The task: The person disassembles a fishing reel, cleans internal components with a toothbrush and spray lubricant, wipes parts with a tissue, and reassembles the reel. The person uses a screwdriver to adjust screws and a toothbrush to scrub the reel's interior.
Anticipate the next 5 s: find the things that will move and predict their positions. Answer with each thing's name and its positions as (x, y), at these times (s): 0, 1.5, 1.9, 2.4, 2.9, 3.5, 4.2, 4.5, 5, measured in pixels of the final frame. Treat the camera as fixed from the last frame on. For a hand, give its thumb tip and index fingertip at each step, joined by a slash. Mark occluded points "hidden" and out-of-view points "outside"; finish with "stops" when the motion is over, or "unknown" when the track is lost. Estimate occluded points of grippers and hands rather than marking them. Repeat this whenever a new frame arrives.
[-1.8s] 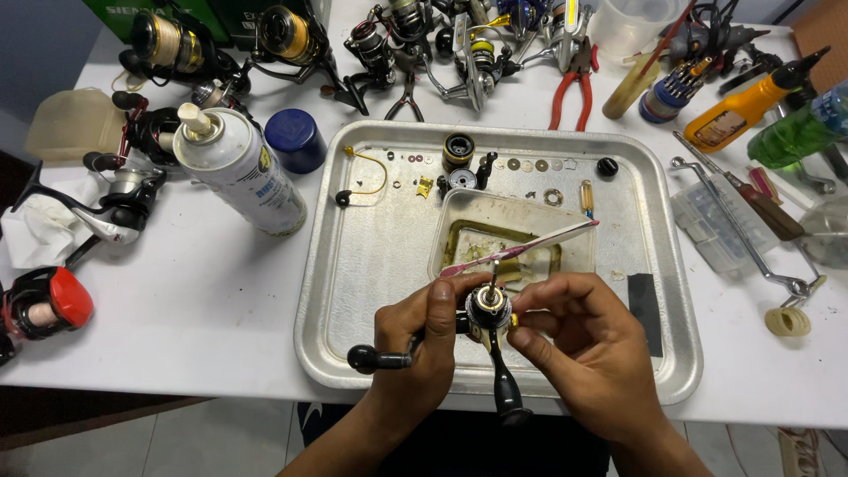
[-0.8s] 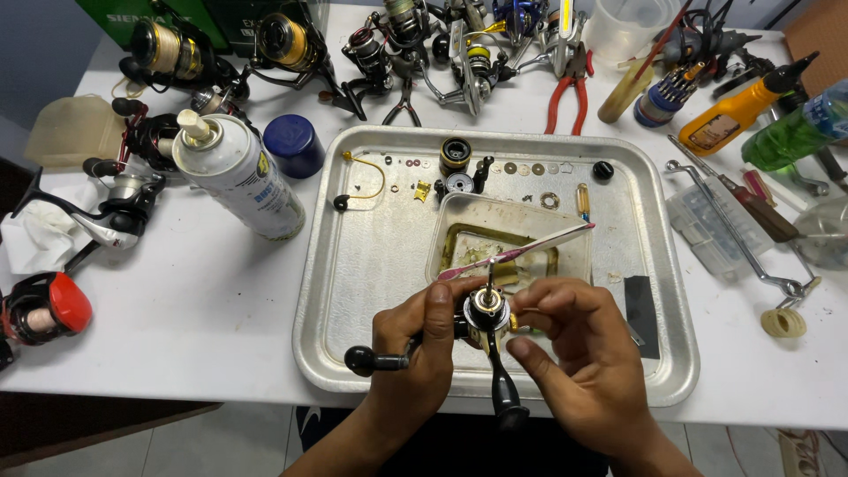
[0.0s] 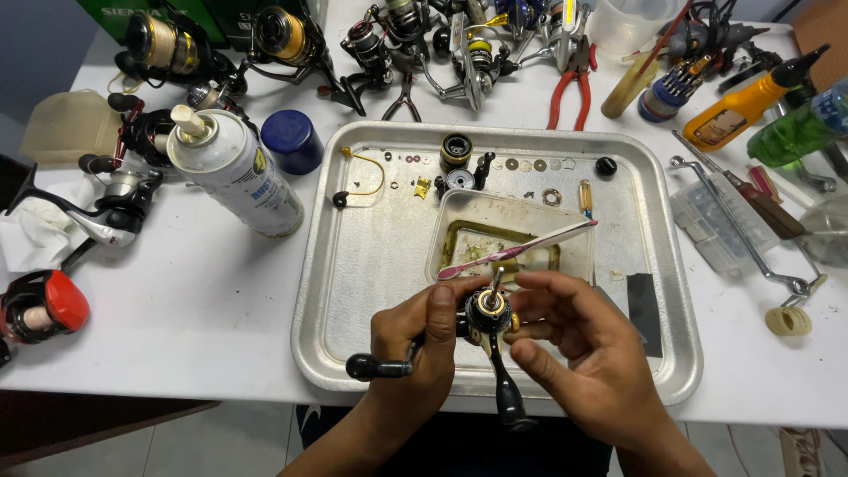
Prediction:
left hand: (445, 293)/(485, 280) (444, 293)/(484, 281) (442, 292)/(482, 280) (439, 290)/(478, 280) (438, 287)/(479, 279) (441, 288)/(478, 277) (486, 326)/(485, 275) (486, 325)/(486, 276) (481, 319)/(483, 274)
right hand: (513, 345)/(521, 283) (520, 333)/(533, 291) (517, 340)/(536, 297) (513, 346)/(528, 299) (513, 341)/(527, 299) (506, 333)/(508, 312) (516, 332)/(514, 307) stops

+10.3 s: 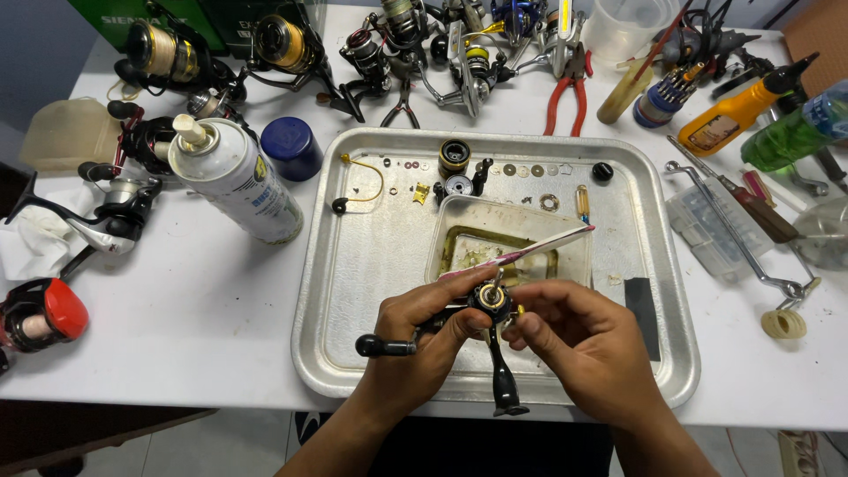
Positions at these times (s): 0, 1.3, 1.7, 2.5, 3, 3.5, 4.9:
black and cream fishing reel body: (492, 311) (493, 306) (492, 308) (493, 308) (493, 314) (497, 316) (477, 300)
black reel crank handle: (404, 347) (401, 338) (401, 340) (403, 337) (403, 343) (406, 343) (389, 330)
gold handle screw cap: (519, 310) (528, 312) (527, 315) (529, 316) (530, 320) hidden (575, 199)
left hand: (488, 316)/(493, 270) (487, 309)/(489, 268) (484, 310)/(490, 269) (486, 312)/(491, 269) (487, 316)/(490, 275) (490, 317)/(493, 276) (470, 299)/(475, 263)
right hand: (515, 329)/(511, 293) (523, 336)/(528, 305) (521, 340)/(535, 317) (518, 331)/(523, 310) (519, 336)/(519, 314) (522, 333)/(521, 314) (581, 202)/(575, 190)

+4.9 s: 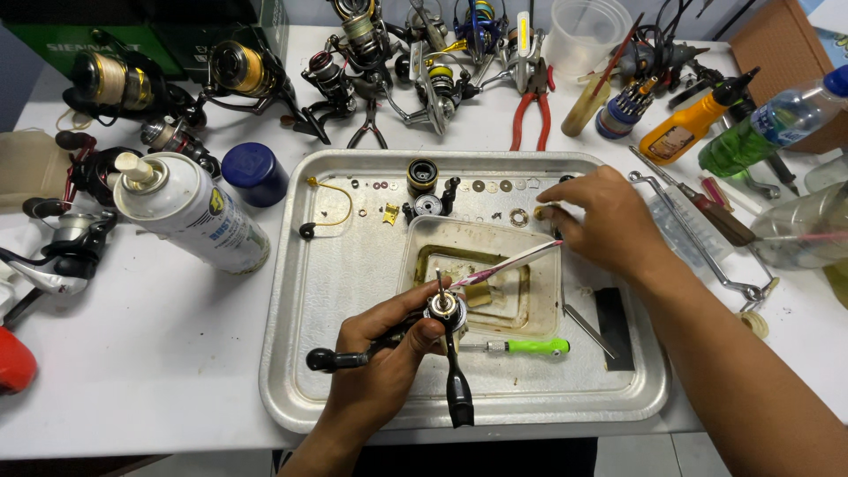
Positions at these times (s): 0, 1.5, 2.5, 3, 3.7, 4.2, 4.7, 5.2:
black and cream fishing reel body: (447, 321) (443, 324) (439, 308) (486, 328) (612, 283) (568, 266) (561, 259) (621, 286)
black reel crank handle: (358, 358) (352, 367) (345, 342) (396, 332) (377, 291) (369, 267) (366, 267) (384, 272)
clear plastic tub with solvent: (481, 280) (481, 280) (487, 334) (494, 352) stops
pink and white toothbrush: (497, 266) (497, 266) (483, 309) (485, 315) (490, 325) stops
left hand: (439, 321)/(444, 282) (435, 329)/(439, 286) (425, 312)/(437, 271) (456, 301)/(453, 301) (410, 293)/(411, 308) (405, 256)/(409, 276) (399, 259)/(402, 273) (436, 278)/(423, 278)
right hand: (549, 212)/(543, 200) (610, 244)/(613, 239) (542, 318)/(549, 275) (461, 386)/(468, 316) (574, 272)/(556, 276) (534, 276)/(525, 266) (524, 277)/(558, 211) (586, 285)/(614, 258)

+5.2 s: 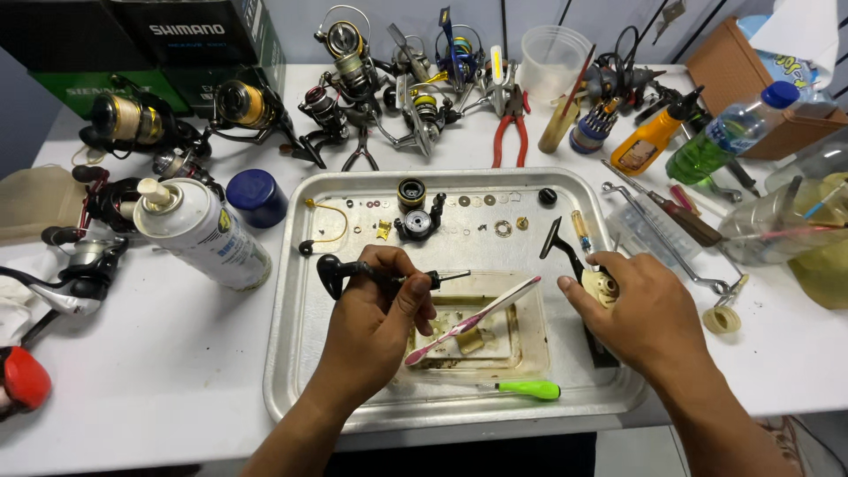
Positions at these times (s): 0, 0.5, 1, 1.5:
black and cream fishing reel body: (596, 285) (573, 284) (561, 313) (558, 312)
black reel crank handle: (378, 276) (390, 280) (390, 284) (400, 280)
left hand: (424, 279)/(412, 281) (435, 289)/(424, 286) (432, 293)/(425, 291) (440, 290)/(431, 288)
right hand: (565, 286)/(590, 260) (547, 287)/(575, 259) (543, 323)/(557, 284) (552, 303)/(560, 261)

